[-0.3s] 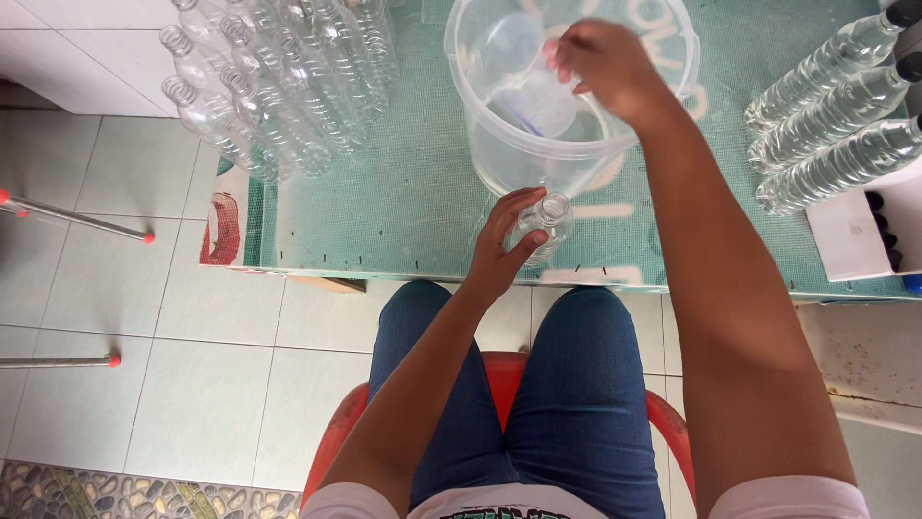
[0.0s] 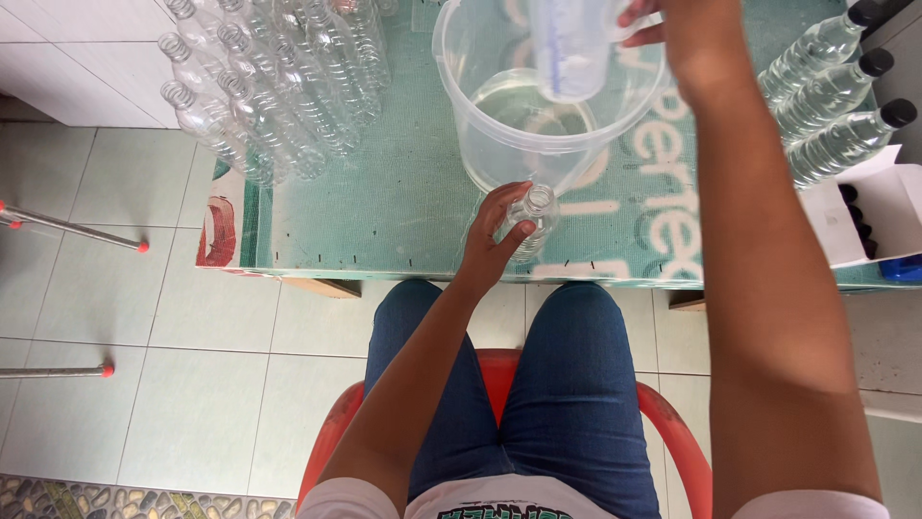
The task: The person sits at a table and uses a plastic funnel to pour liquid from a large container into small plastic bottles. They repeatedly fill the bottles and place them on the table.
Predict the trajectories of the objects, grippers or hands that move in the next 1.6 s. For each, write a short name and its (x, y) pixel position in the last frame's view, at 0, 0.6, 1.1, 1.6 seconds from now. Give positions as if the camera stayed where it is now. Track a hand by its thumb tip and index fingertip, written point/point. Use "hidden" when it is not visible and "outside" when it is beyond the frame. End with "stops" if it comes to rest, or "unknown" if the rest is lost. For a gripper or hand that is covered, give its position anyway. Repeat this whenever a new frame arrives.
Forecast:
clear plastic measuring jug: (571, 43) (721, 93) (603, 153) (591, 156)
right hand: outside/(638, 6) (816, 51)/(813, 89) (656, 90)/(677, 143) (631, 93)/(659, 138)

